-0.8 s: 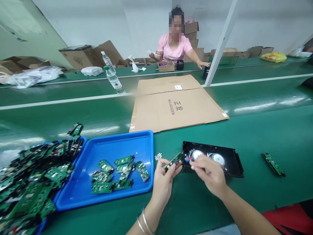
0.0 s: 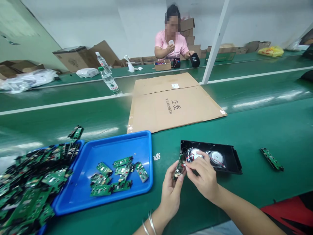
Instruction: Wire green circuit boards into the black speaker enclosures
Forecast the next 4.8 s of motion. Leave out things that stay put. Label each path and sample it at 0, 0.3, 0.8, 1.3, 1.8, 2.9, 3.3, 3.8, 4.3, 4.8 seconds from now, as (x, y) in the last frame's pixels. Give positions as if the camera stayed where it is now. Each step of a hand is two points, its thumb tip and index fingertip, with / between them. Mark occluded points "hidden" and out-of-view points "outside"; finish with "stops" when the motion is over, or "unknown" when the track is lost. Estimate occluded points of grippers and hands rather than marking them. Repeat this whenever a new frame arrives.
green circuit board: (179, 167) (179, 168) (181, 168) (181, 165) (182, 164) (200, 154) (197, 149) (197, 150) (198, 152) (199, 152)
left hand: (180, 175)/(177, 162) (181, 176)/(179, 162) (183, 177)/(182, 164) (178, 172)/(178, 163) (180, 174)/(180, 166) (210, 164)/(202, 149) (202, 154)/(196, 143) (198, 155)/(196, 142) (198, 159)/(205, 150) (202, 154)/(208, 148)
right hand: (190, 165)/(187, 169) (189, 165)/(187, 170) (188, 164)/(186, 169) (190, 165)/(188, 171) (190, 165)/(188, 171) (219, 158)/(213, 164) (205, 153)/(206, 155) (207, 154)/(204, 158) stops

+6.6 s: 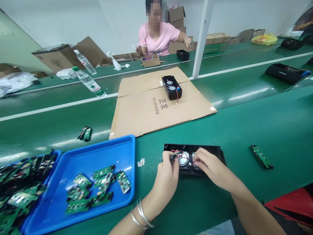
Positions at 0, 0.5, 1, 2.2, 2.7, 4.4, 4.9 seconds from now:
black speaker enclosure: (194, 159) (194, 159) (194, 159) (194, 159) (194, 159) (282, 118) (249, 125)
green circuit board: (174, 156) (178, 157) (180, 158) (184, 162) (178, 157) hidden hidden
green circuit board: (88, 134) (88, 134) (88, 134) (88, 134) (88, 134) (88, 134) (93, 130)
green circuit board: (83, 133) (83, 133) (83, 133) (83, 133) (83, 133) (83, 133) (92, 130)
left hand: (176, 158)/(176, 157) (180, 159)/(181, 152) (181, 158)/(182, 157) (185, 164)/(192, 160) (179, 159)/(181, 154) (99, 133)/(98, 131) (106, 133)/(102, 132)
right hand: (197, 160)/(196, 166) (191, 163)/(190, 167) (191, 162)/(188, 165) (191, 161)/(188, 158) (195, 158)/(194, 145) (252, 101)/(266, 92) (168, 102)/(166, 95)

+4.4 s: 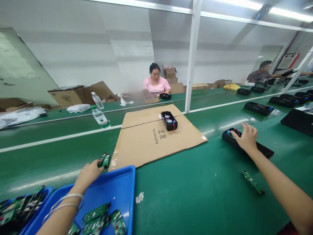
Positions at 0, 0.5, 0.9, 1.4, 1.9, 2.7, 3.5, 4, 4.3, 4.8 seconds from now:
black speaker enclosure: (247, 143) (222, 148) stops
black speaker enclosure: (169, 120) (167, 121) (165, 133) (169, 140) (193, 191) (197, 193) stops
green circuit board: (106, 161) (104, 160) (104, 156) (95, 172) (83, 198) (122, 199) (144, 190) (153, 195) (156, 194) (157, 197)
green circuit board: (102, 160) (101, 160) (100, 166) (97, 174) (100, 183) (103, 196) stops
left hand: (105, 164)/(103, 162) (107, 165)/(103, 164) (111, 158)/(108, 156) (104, 178)/(105, 172) (97, 190)/(102, 187) (139, 194)/(144, 185) (150, 188)/(154, 183) (160, 201)/(163, 186) (162, 207)/(164, 190) (162, 210)/(168, 194)
right hand: (230, 131)/(239, 124) (167, 133)/(166, 127) (163, 137)/(163, 134) (175, 142)/(174, 141) (198, 201)/(196, 204) (161, 195)/(157, 193) (181, 177)/(184, 163) (170, 196)/(165, 198) (171, 198)/(164, 200) (169, 200)/(164, 203)

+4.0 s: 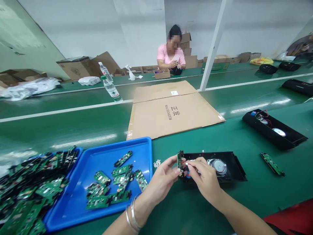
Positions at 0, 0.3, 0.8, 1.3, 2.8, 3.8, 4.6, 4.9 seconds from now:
green circuit board: (180, 163) (183, 163) (183, 166) (178, 165) (197, 161) (201, 164) (200, 163) (199, 162)
left hand: (182, 169)/(183, 157) (184, 174)/(185, 160) (183, 176)/(189, 164) (180, 171)/(183, 157) (201, 162)/(202, 158) (203, 166)/(209, 160) (201, 164)/(207, 160) (202, 163)/(207, 159)
right hand: (191, 166)/(185, 166) (192, 167)/(185, 169) (190, 169)/(185, 170) (191, 168)/(186, 165) (212, 163)/(206, 163) (208, 165)/(204, 161) (205, 163)/(201, 160) (204, 163)/(204, 160)

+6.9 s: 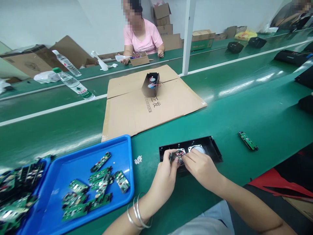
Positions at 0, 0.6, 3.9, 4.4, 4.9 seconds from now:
black speaker enclosure: (151, 84) (151, 84) (146, 112) (178, 156) (181, 158)
green circuit board: hidden hidden outside (49, 152) (100, 129)
left hand: (177, 158)/(178, 153) (177, 160)/(181, 155) (51, 140)/(67, 138) unknown
right hand: (186, 158)/(186, 164) (185, 156)/(187, 163) (154, 113)/(155, 113) (178, 167)/(182, 169) (151, 191)/(142, 194)

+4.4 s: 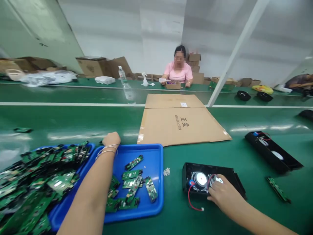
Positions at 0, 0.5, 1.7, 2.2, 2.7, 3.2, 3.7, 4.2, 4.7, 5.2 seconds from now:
black speaker enclosure: (213, 181) (220, 183) stops
green circuit board: (135, 139) (164, 133) (205, 169) (206, 179) (207, 180) (208, 181) (199, 211) (208, 172) (210, 175) (211, 180)
right hand: (209, 193)/(215, 197) (197, 206)/(187, 205) (217, 181)/(216, 185) (217, 182)/(216, 189) (213, 186)/(211, 184) (213, 188)/(210, 185) (229, 182)/(219, 176) (224, 176)/(221, 177) (220, 180)/(219, 185) (220, 182)/(218, 188)

